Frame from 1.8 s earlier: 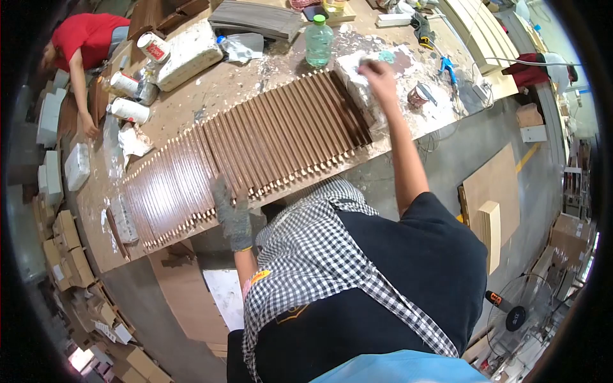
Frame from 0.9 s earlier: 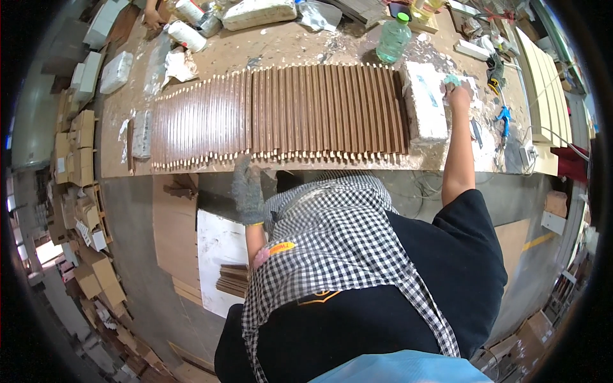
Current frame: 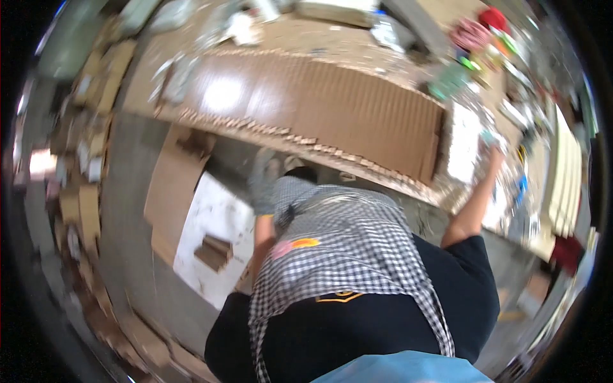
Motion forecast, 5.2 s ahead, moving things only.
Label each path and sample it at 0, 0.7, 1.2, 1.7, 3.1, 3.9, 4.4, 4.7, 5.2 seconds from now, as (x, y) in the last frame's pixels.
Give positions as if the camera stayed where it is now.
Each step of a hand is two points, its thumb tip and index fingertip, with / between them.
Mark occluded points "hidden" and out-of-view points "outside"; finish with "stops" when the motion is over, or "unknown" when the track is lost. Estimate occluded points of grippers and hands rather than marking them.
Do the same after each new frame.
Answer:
small brown sanding block: (440, 111) (315, 93) (206, 92) (176, 109) (180, 101) (179, 100) (209, 54) (182, 101) (187, 99)
left hand: (274, 163)/(268, 151) (201, 136)/(190, 144) (166, 126)/(160, 132) (178, 121)/(172, 119) (169, 122)/(164, 119) stops
right hand: (489, 143)/(486, 143) (321, 101)/(316, 93) (204, 92)/(212, 89) (180, 110)/(174, 101) (183, 106)/(180, 93) (185, 101)/(177, 91) (208, 58)/(208, 47) (188, 105)/(181, 93) (195, 102)/(184, 91)

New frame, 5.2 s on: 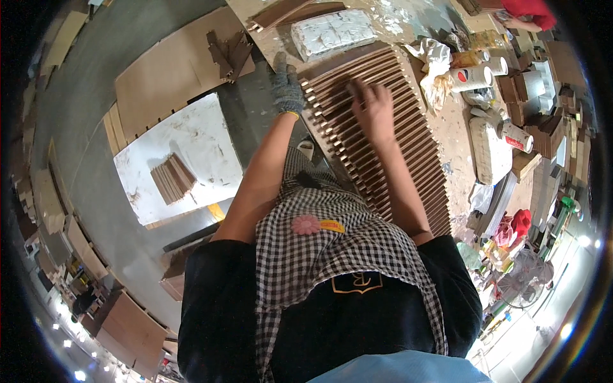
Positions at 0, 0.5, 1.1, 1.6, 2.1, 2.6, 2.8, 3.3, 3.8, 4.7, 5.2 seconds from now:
small brown sanding block: (353, 89) (386, 74) (357, 100) (392, 85) (348, 120) (401, 90) (354, 116) (384, 111) (377, 112) (420, 101) (341, 165)
left hand: (290, 67)/(282, 53) (290, 69)/(282, 53) (291, 69)/(283, 54) (291, 70)/(285, 55) (291, 69)/(283, 55) (288, 71)/(280, 57) (290, 70)/(282, 57) (289, 72)/(282, 58) (287, 76)/(279, 61) (292, 76)/(283, 63) (295, 77)/(288, 64)
right hand: (357, 101)/(359, 78) (385, 79)/(392, 67) (360, 112)/(364, 93) (389, 92)/(400, 78) (352, 134)/(355, 112) (397, 96)/(405, 83) (357, 129)/(360, 110) (384, 119)/(386, 104) (373, 121)/(383, 103) (418, 107)/(425, 93) (344, 176)/(343, 157)

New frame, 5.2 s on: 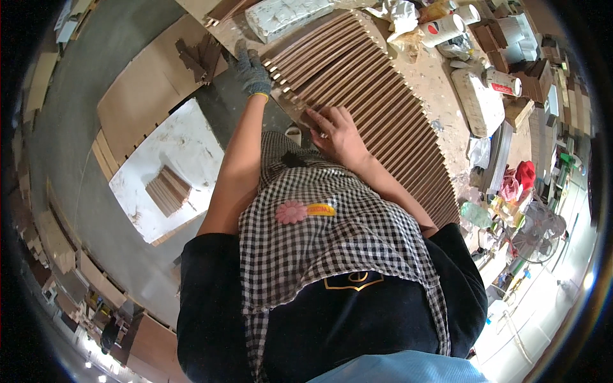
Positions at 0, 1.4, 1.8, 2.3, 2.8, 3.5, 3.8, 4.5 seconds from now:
small brown sanding block: (310, 120) (388, 68) (369, 86) (336, 118) (384, 81) (369, 110) (415, 79) (356, 136)
small brown wooden block: (324, 135) hidden (374, 98) hidden hidden hidden hidden hidden
left hand: (252, 50)/(244, 40) (251, 53)/(245, 44) (254, 53)/(243, 42) (233, 65)/(228, 54) (253, 52)/(247, 42) (258, 53)/(249, 41) (262, 56)/(253, 41) (240, 86)/(240, 78)
right hand: (317, 132)/(310, 110) (387, 75)/(392, 59) (367, 96)/(374, 76) (340, 129)/(335, 107) (383, 90)/(391, 74) (369, 119)/(371, 100) (411, 85)/(418, 74) (355, 149)/(361, 127)

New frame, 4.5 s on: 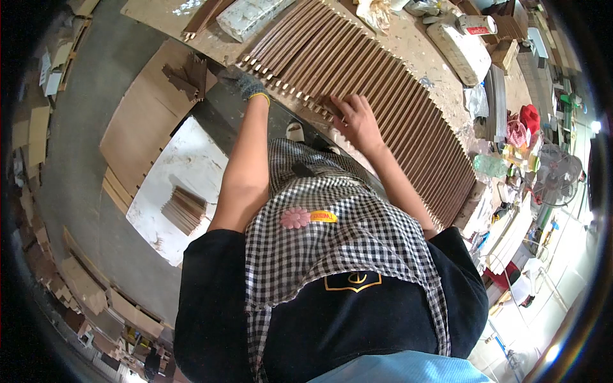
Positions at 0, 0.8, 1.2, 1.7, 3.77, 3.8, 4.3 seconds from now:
small brown sanding block: (333, 106) (350, 86) (385, 49) (333, 111) (346, 123) (339, 131) (402, 57)
left hand: (217, 88)/(218, 81) (248, 84)/(242, 76) (256, 78)/(248, 77) (244, 76)/(233, 74) (249, 76)/(240, 72) (246, 77)/(235, 73) (244, 82)/(236, 73)
right hand: (336, 120)/(335, 96) (355, 94)/(351, 75) (385, 54)/(387, 40) (340, 123)/(336, 103) (354, 131)/(349, 112) (346, 143)/(338, 124) (401, 61)/(403, 49)

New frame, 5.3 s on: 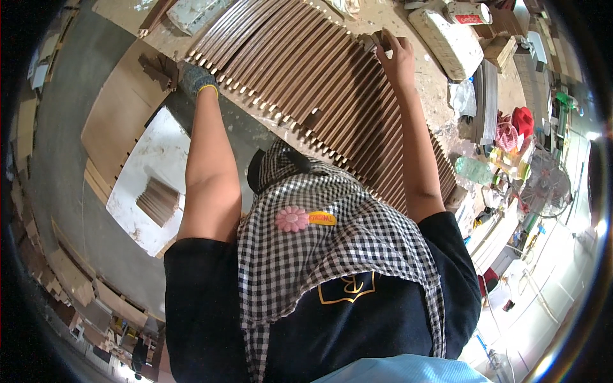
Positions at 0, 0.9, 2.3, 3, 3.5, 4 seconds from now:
small brown sanding block: (380, 40) (339, 64) (352, 36) (311, 112) (341, 60) (311, 91)
left hand: (201, 79)/(194, 72) (166, 100)/(158, 95) (214, 131)/(217, 113) (244, 139)/(253, 125) (275, 142)/(259, 135) (252, 142)/(245, 127)
right hand: (377, 47)/(382, 31) (330, 74)/(336, 53) (349, 40)/(356, 28) (322, 122)/(311, 103) (342, 70)/(342, 52) (326, 100)/(320, 81)

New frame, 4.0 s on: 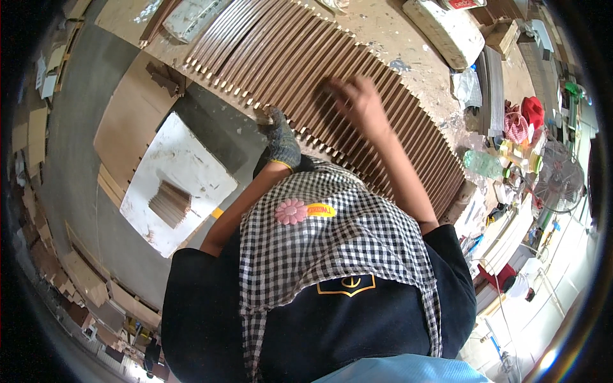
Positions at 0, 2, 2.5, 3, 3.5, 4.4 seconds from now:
small brown sanding block: (332, 88) (386, 70) (386, 64) (328, 131) (395, 63) (400, 66)
left hand: (276, 131)/(273, 117) (291, 145)/(285, 132) (288, 139)/(281, 127) (292, 146)/(290, 123) (278, 133)/(274, 120) (285, 138)/(278, 125)
right hand: (345, 98)/(340, 80) (383, 75)/(387, 62) (384, 73)/(388, 56) (337, 146)/(330, 122) (389, 70)/(394, 54) (396, 72)/(401, 59)

